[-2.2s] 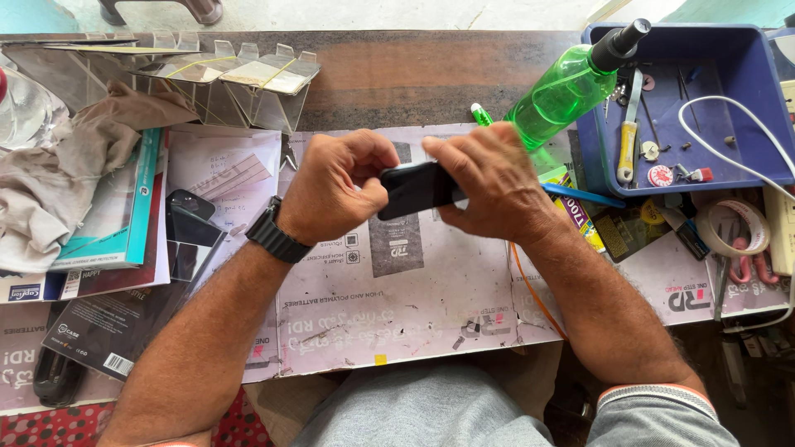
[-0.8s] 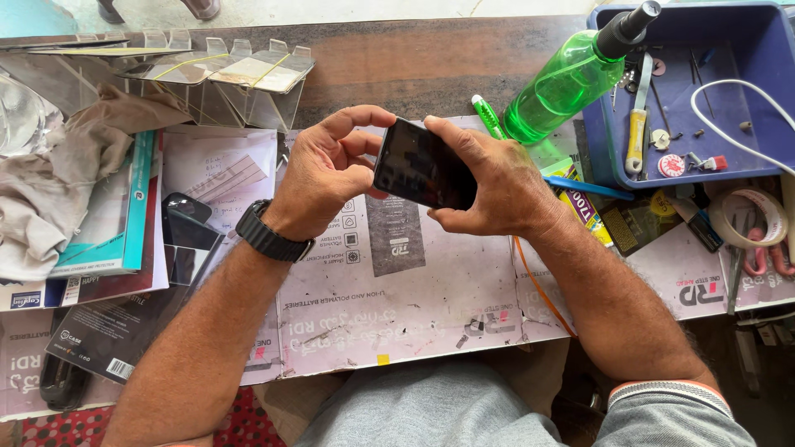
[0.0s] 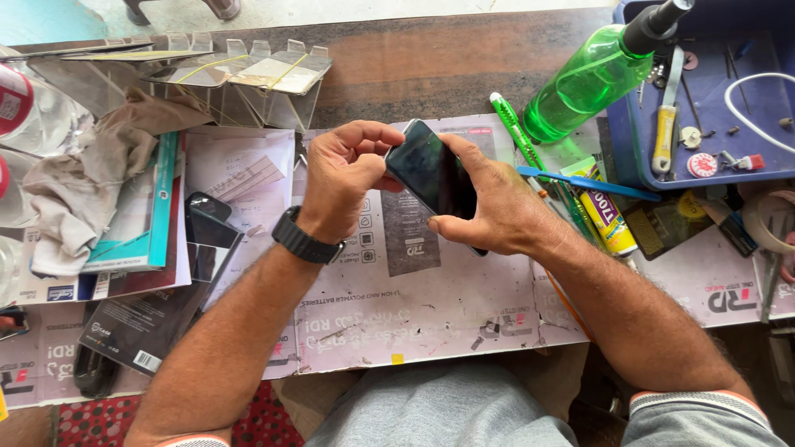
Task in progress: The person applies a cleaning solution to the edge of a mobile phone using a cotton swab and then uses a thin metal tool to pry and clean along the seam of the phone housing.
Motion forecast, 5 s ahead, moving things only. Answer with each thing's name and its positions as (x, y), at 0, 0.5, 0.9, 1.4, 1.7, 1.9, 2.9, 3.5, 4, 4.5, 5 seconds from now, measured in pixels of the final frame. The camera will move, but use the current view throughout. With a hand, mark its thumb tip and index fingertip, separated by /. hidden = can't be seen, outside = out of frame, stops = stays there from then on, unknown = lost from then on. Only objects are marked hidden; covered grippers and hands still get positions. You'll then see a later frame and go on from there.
right hand: (437, 225)/(443, 134) (432, 225)/(442, 131) (431, 225)/(443, 137) (428, 225)/(441, 139) (428, 225)/(439, 140) (427, 227)/(436, 139) (437, 232)/(433, 148) (436, 231)/(432, 148) (428, 224)/(435, 137) stops

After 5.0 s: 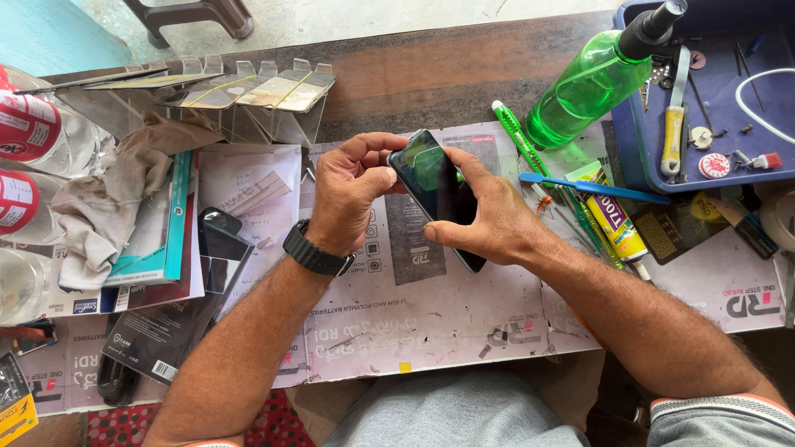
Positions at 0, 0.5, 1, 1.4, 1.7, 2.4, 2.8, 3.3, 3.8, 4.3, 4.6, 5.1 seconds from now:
left hand: (390, 173)/(403, 143) (388, 174)/(404, 146) (389, 176)/(404, 148) (392, 177)/(408, 146) (408, 188)/(412, 123) (429, 188)/(434, 151) (433, 196)/(437, 155) (430, 197)/(435, 163) (424, 196)/(429, 163) (438, 195)/(443, 159) (436, 199)/(443, 165) (431, 201)/(441, 159)
right hand: (435, 234)/(442, 149) (436, 233)/(443, 150) (432, 235)/(446, 151) (433, 235)/(452, 151) (431, 235)/(452, 153) (431, 214)/(448, 156) (469, 264)/(474, 263) (582, 266)/(578, 255) (648, 282)/(660, 262) (659, 283)/(661, 268) (658, 287)/(657, 268) outside

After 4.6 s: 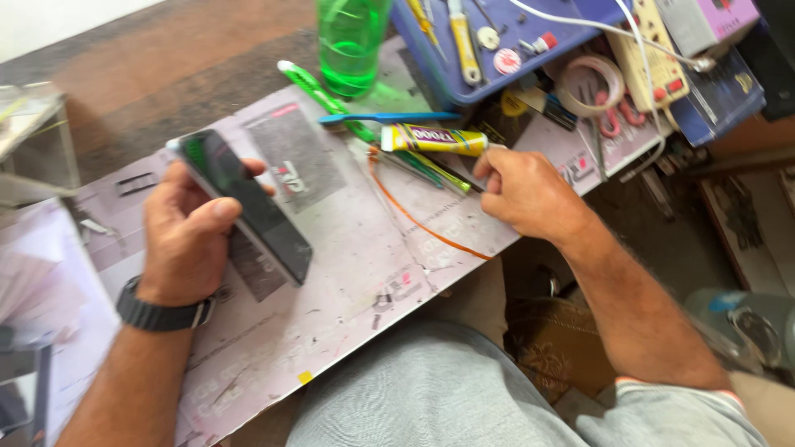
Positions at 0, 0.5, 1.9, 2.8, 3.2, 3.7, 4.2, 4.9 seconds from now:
black smartphone: (245, 204) (235, 214) (245, 216) (249, 219) (253, 217) (254, 218) (254, 219) (252, 229)
thin flat metal pry blade: hidden (530, 156) (281, 117) (279, 114) (266, 102) (267, 98) (260, 89) (266, 130)
left hand: (230, 205)/(231, 162) (223, 210)/(224, 156) (269, 228)/(180, 140) (270, 226)/(183, 140) (271, 219)/(179, 135) (274, 221)/(182, 136) (280, 224)/(178, 137) (269, 230)/(183, 142)
right hand: (490, 193)/(485, 176) (583, 161)/(563, 138) (229, 160)/(234, 130) (224, 159)/(230, 133) (220, 158)/(224, 135) (218, 150)/(226, 129) (219, 153)/(221, 126) (206, 185)/(210, 164)

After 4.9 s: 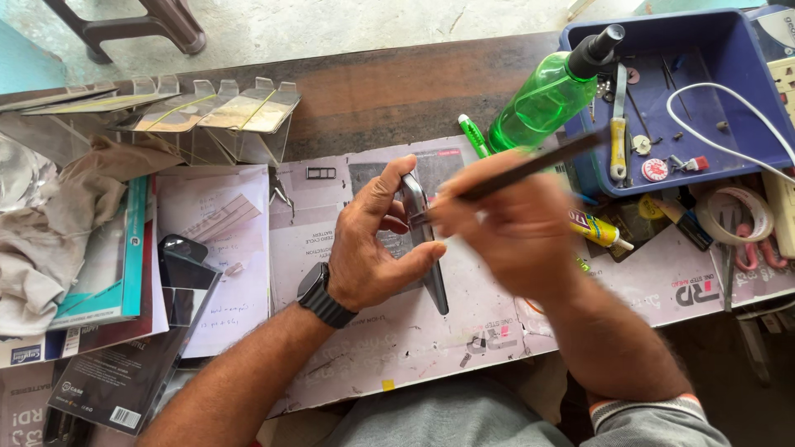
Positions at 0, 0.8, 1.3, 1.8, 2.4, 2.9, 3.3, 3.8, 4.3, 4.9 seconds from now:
black smartphone: (425, 241) (397, 232) (404, 216) (413, 202) (412, 205) (409, 198) (405, 193) (404, 203) (406, 207) (404, 211)
thin flat metal pry blade: (515, 174) (450, 173) (421, 180) (422, 181) (420, 180) (419, 179) (417, 170) (409, 176) (407, 180) (405, 183)
left hand: (435, 246)/(407, 156) (389, 215)/(388, 158) (387, 199)/(378, 147) (357, 189)/(383, 148) (361, 194)/(384, 156) (359, 189)/(381, 150) (359, 181)/(380, 149) (357, 184)/(375, 156) (358, 187)/(375, 164) (353, 191)/(373, 170)
right hand: (446, 198)/(457, 184) (466, 198)/(434, 153) (401, 258)/(415, 156) (407, 245)/(414, 160) (409, 241)/(411, 163) (405, 236)/(412, 159) (400, 235)/(414, 147) (401, 244)/(405, 154) (404, 247)/(397, 160) (402, 252)/(397, 163)

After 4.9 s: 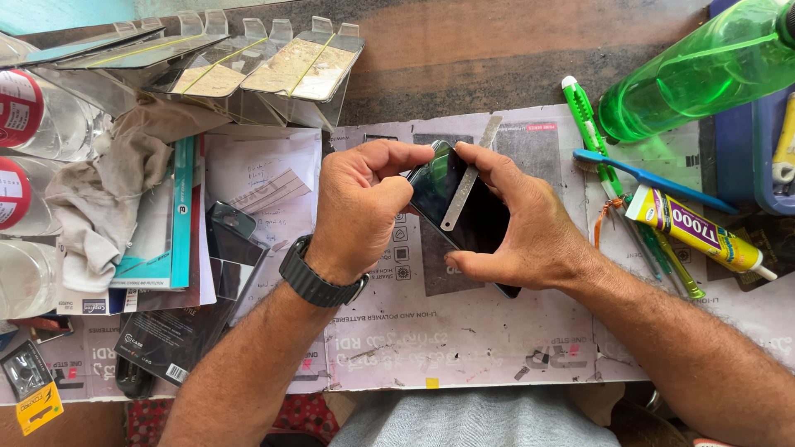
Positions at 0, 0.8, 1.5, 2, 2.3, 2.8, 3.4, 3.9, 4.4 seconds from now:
left hand: (404, 182)/(431, 155) (409, 187)/(433, 155) (410, 187)/(430, 152) (409, 187)/(431, 148) (416, 195)/(432, 155) stops
right hand: (456, 260)/(464, 146) (460, 258)/(467, 144) (456, 256)/(468, 141) (455, 256)/(470, 141) (460, 264)/(459, 149) (464, 264)/(445, 161) (450, 268)/(452, 155) (446, 269)/(461, 155) (445, 269)/(463, 155)

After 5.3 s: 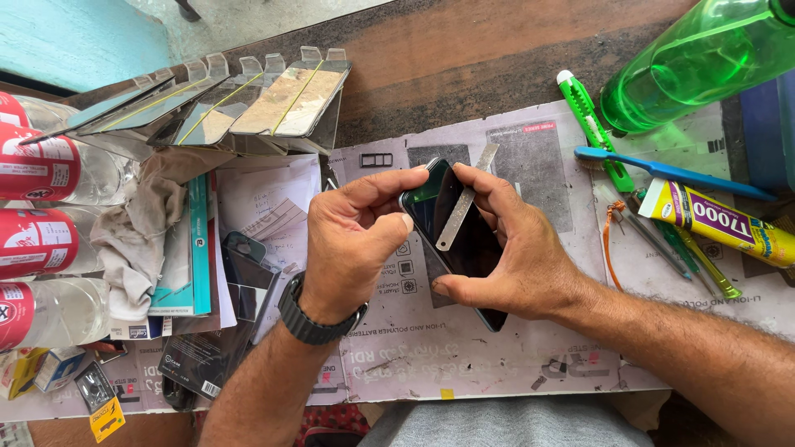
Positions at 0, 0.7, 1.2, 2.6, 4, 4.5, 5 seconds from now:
black smartphone: (455, 237) (457, 235) (455, 241) (454, 257) (407, 219) (447, 234) (454, 243)
thin flat metal pry blade: (467, 197) (464, 195) (456, 202) (546, 213) hidden hidden hidden
left hand: (406, 218)/(419, 176) (406, 215)/(419, 173) (448, 248)/(436, 150) (454, 288)/(444, 150) (366, 241)/(386, 149) (382, 272)/(424, 210) (427, 253)/(453, 227)
right hand: (444, 288)/(458, 171) (447, 284)/(456, 168) (448, 292)/(442, 175) (504, 224)/(518, 193) (440, 265)/(430, 160) (469, 208)/(453, 160) (463, 231)/(453, 178)

